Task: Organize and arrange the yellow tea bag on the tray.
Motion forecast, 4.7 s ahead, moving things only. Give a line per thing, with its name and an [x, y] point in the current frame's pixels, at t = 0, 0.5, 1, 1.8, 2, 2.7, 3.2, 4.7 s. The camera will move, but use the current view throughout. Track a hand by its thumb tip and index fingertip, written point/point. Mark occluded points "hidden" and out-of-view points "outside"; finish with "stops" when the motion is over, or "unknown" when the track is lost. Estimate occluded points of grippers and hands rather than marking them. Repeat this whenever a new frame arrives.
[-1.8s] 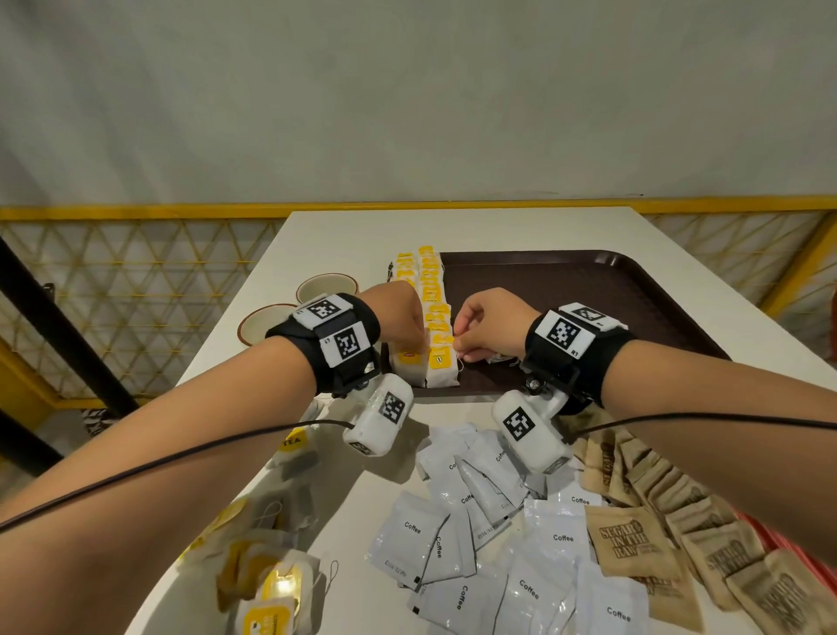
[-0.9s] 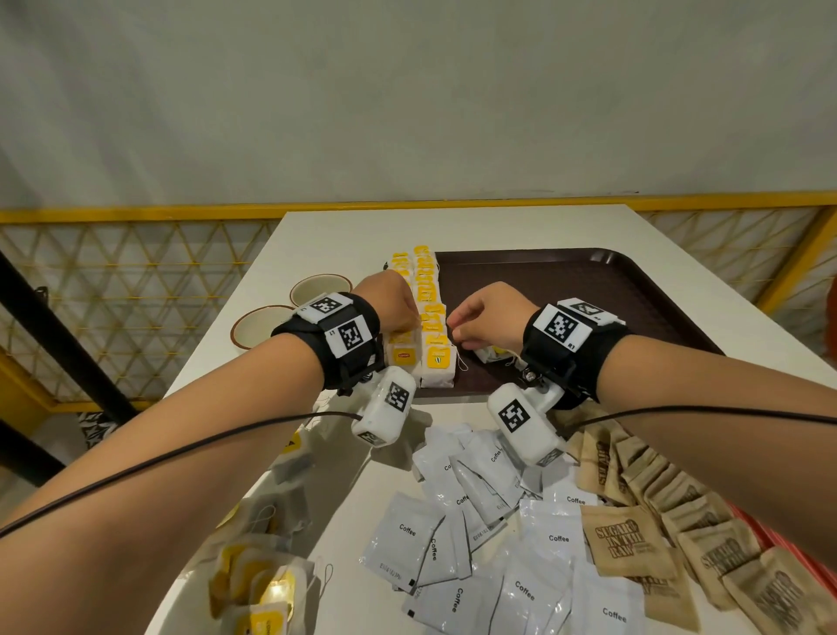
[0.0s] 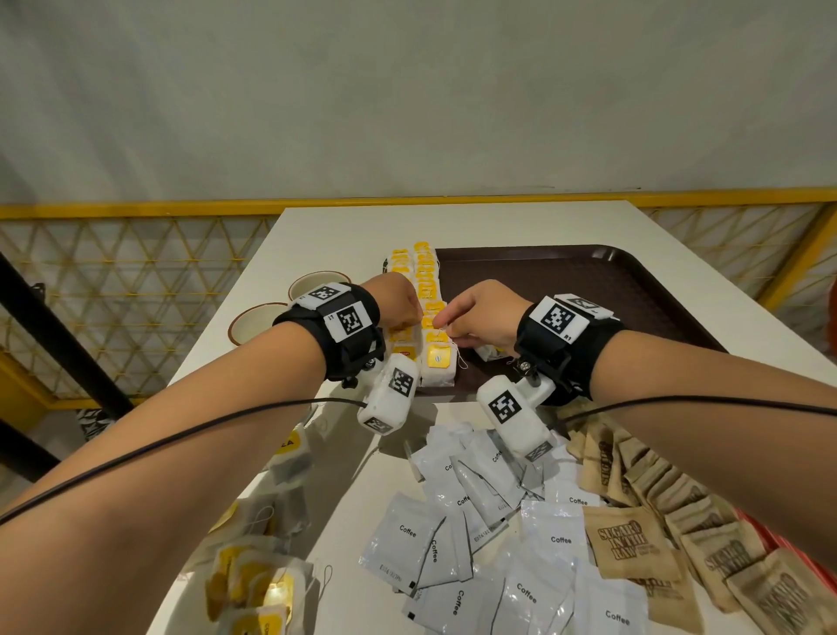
yellow-tagged tea bag: [492, 351] [492, 351] [492, 351] hidden hidden hidden hidden [538, 278]
left hand: [421, 309]/[417, 310] [424, 311]/[417, 313] [421, 311]/[413, 313] [430, 330]/[415, 327] [427, 329]/[416, 326] [426, 315]/[415, 316] [414, 296]/[412, 297] [500, 311]/[496, 309]
right hand: [452, 330]/[437, 329] [452, 336]/[436, 337] [450, 337]/[442, 340] [446, 358]/[449, 337] [446, 349]/[451, 332] [446, 335]/[454, 337] [446, 322]/[433, 307] [542, 279]/[539, 274]

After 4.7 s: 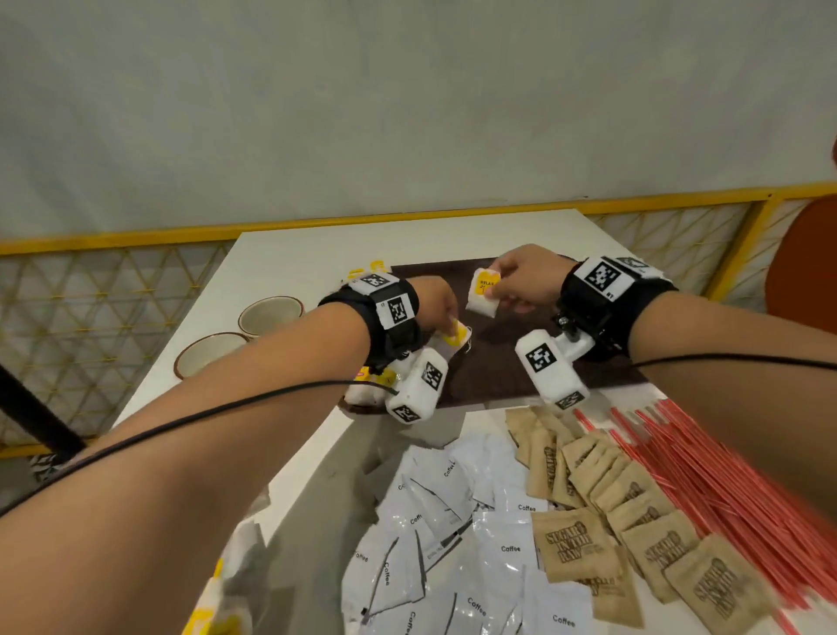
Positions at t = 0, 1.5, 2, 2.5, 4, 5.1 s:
yellow-tagged tea bag: [484, 291] [403, 268] [403, 264] [404, 266] hidden hidden
yellow-tagged tea bag: [452, 339] hidden [406, 280] [406, 279] [400, 274] [400, 274]
bunch of yellow-tagged tea bags: [220, 609] [220, 609] [220, 609] [220, 609] [220, 609] [358, 399]
left hand: [452, 325]/[449, 322] [397, 245]/[389, 247] [399, 269]/[385, 265] [404, 260]/[380, 260] [222, 471]/[238, 446] [280, 398]/[281, 390]
right hand: [488, 292]/[485, 287] [410, 273]/[417, 265] [412, 277]/[409, 268] [411, 281]/[412, 271] [274, 482]/[262, 446] [359, 419]/[330, 397]

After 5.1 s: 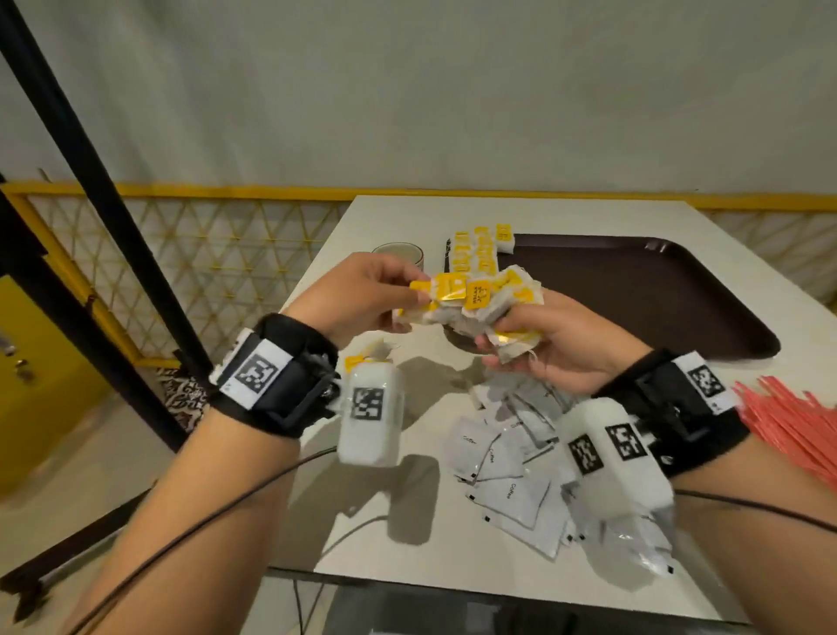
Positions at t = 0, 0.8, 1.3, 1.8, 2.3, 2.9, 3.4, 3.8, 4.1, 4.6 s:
bunch of yellow-tagged tea bags: [494, 306] [615, 328] [578, 357] [573, 356] [578, 347] [571, 333] [569, 333] [578, 337] stops
small stack of yellow-tagged tea bags: hidden [491, 330] [503, 345] [492, 340] [480, 310] [514, 324] [514, 328] [493, 320] [507, 338] [524, 327]
left hand: [427, 302]/[433, 293] [486, 323]/[495, 313] [496, 341]/[509, 330] [493, 339]/[501, 320] [479, 308]/[472, 287] [503, 307]/[518, 301] [504, 309]/[517, 306] [484, 301]/[501, 297] [486, 300]/[494, 298] [521, 302]/[530, 292]
right hand: [490, 325]/[470, 304] [585, 287]/[577, 273] [531, 355]/[505, 327] [527, 355]/[514, 342] [527, 341]/[534, 342] [530, 319]/[537, 322] [522, 317]/[532, 320] [527, 335]/[530, 313] [523, 329]/[518, 300] [531, 310]/[535, 307]

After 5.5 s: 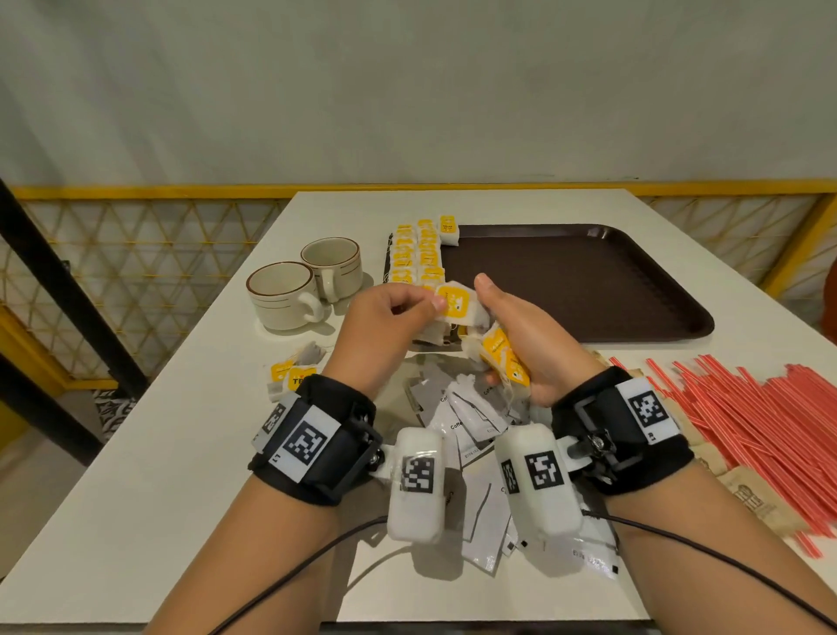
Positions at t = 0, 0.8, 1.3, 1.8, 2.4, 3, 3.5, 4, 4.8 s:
bunch of yellow-tagged tea bags: [501, 354] [502, 337] [506, 352] [495, 345] [500, 334] [520, 330] [500, 324] [523, 320] [502, 330]
small stack of yellow-tagged tea bags: [451, 312] [445, 324] [444, 305] [432, 311] [436, 333] [443, 337] [420, 316] [411, 319] [451, 330]
left hand: [443, 298]/[449, 304] [446, 310]/[448, 315] [427, 295]/[448, 287] [428, 300]/[426, 272] [454, 290]/[459, 318] [442, 311]/[444, 316] [410, 292]/[415, 294] [407, 307]/[415, 287] [437, 318]/[434, 289]
right hand: [473, 274]/[445, 306] [455, 310]/[461, 312] [456, 302]/[457, 306] [470, 303]/[459, 293] [482, 297]/[481, 285] [492, 279]/[496, 282] [458, 320]/[442, 283] [483, 285]/[479, 284] [458, 304]/[458, 310]

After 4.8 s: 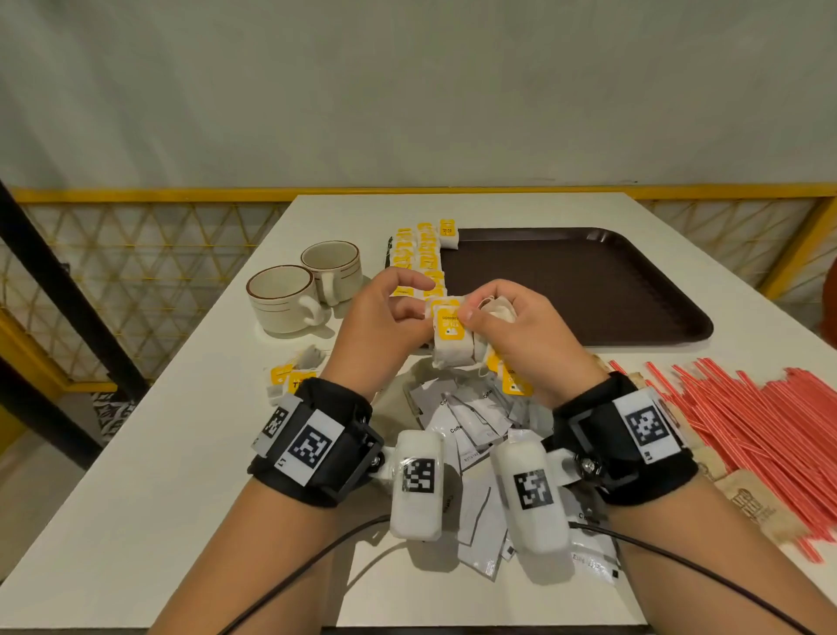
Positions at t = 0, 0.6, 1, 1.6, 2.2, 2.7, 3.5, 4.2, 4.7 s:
bunch of yellow-tagged tea bags: [502, 334] [518, 335] [524, 322] [497, 344] [485, 375] [482, 369] [495, 295] [490, 276] [512, 270]
small stack of yellow-tagged tea bags: [451, 334] [466, 360] [464, 335] [471, 344] [402, 298] [410, 312] [427, 313] [442, 317] [461, 325]
yellow-tagged tea bag: hidden hidden hidden hidden [468, 412] [468, 404] [483, 334] [460, 340] hidden
left hand: [437, 322]/[434, 293] [488, 337]/[480, 356] [472, 333]/[479, 336] [504, 346]/[496, 333] [401, 289]/[410, 281] [413, 300]/[422, 291] [424, 308]/[436, 297] [433, 314]/[427, 299] [438, 313]/[474, 311]
right hand: [458, 308]/[458, 314] [511, 276]/[505, 285] [528, 270]/[516, 282] [482, 305]/[493, 292] [449, 411]/[441, 383] [455, 385]/[452, 383] [463, 330]/[465, 312] [450, 325]/[440, 279] [463, 281]/[467, 273]

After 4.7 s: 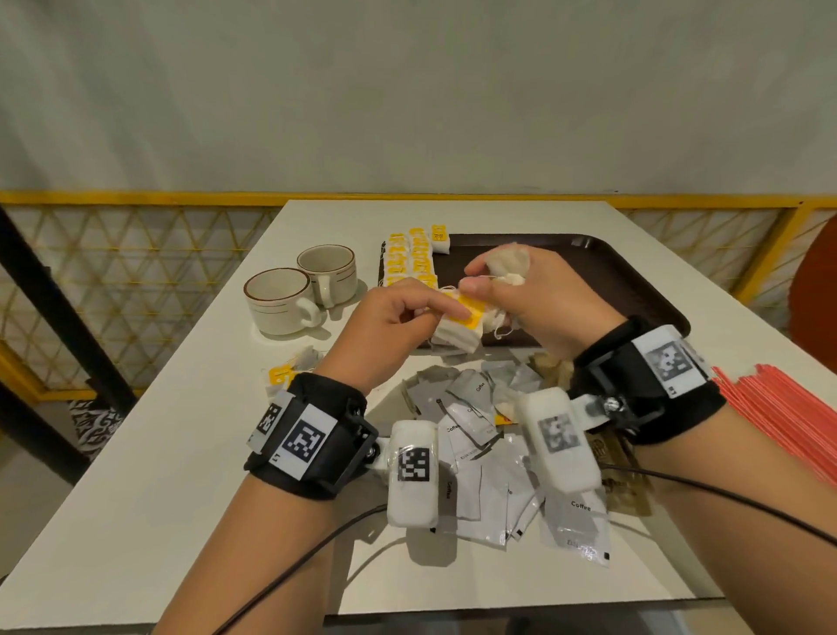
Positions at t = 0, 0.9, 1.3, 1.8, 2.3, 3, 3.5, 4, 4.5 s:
bunch of yellow-tagged tea bags: [506, 272] [524, 380] [549, 298] [489, 291] [484, 286] [515, 281] [491, 285] [519, 297] [523, 293]
small stack of yellow-tagged tea bags: [459, 325] [443, 315] [448, 328] [444, 320] [445, 321] [457, 323] [459, 329] [453, 331] [460, 335]
yellow-tagged tea bag: [504, 414] [505, 406] [498, 329] [447, 295] [436, 293] [471, 317] hidden hidden hidden
left hand: [437, 314]/[471, 310] [434, 300]/[439, 293] [438, 284]/[454, 314] [437, 304]/[442, 323] [438, 297]/[430, 324] [435, 310]/[437, 299] [434, 319]/[460, 307] [419, 308]/[447, 310] [430, 326]/[456, 320]
right hand: [460, 283]/[464, 275] [511, 402]/[513, 387] [507, 317]/[498, 312] [438, 306]/[452, 303] [438, 289]/[446, 283] [464, 301]/[459, 292] [454, 297]/[453, 287] [495, 278]/[481, 269] [495, 276]/[489, 263]

